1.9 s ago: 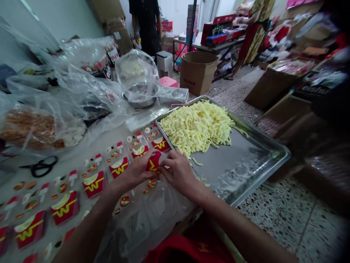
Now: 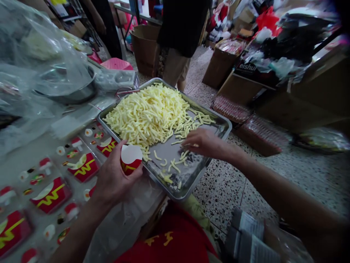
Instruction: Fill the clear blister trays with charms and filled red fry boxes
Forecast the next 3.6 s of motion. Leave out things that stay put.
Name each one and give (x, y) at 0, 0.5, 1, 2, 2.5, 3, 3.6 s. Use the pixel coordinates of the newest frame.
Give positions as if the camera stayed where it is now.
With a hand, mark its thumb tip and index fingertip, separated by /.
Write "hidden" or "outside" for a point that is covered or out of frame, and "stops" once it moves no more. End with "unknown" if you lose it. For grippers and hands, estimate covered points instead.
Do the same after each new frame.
red fry box with yellow W: (131, 159) (140, 167) (155, 173) (166, 157) (172, 157) (178, 156) (172, 161)
small bunch of yellow toy fries: (184, 155) (180, 159) (175, 159) (195, 143) (189, 146) (182, 162) (170, 166)
left hand: (143, 164)/(129, 141) (146, 174)/(136, 148) (154, 181)/(152, 154) (169, 164)/(166, 137) (173, 165)/(172, 139) (180, 166)/(180, 146) (176, 168)/(176, 147)
right hand: (187, 145)/(182, 145) (184, 162)/(181, 162) (173, 160)/(175, 160) (198, 146)/(190, 143) (197, 147)/(194, 148) (182, 160)/(182, 162) (175, 164)/(172, 161)

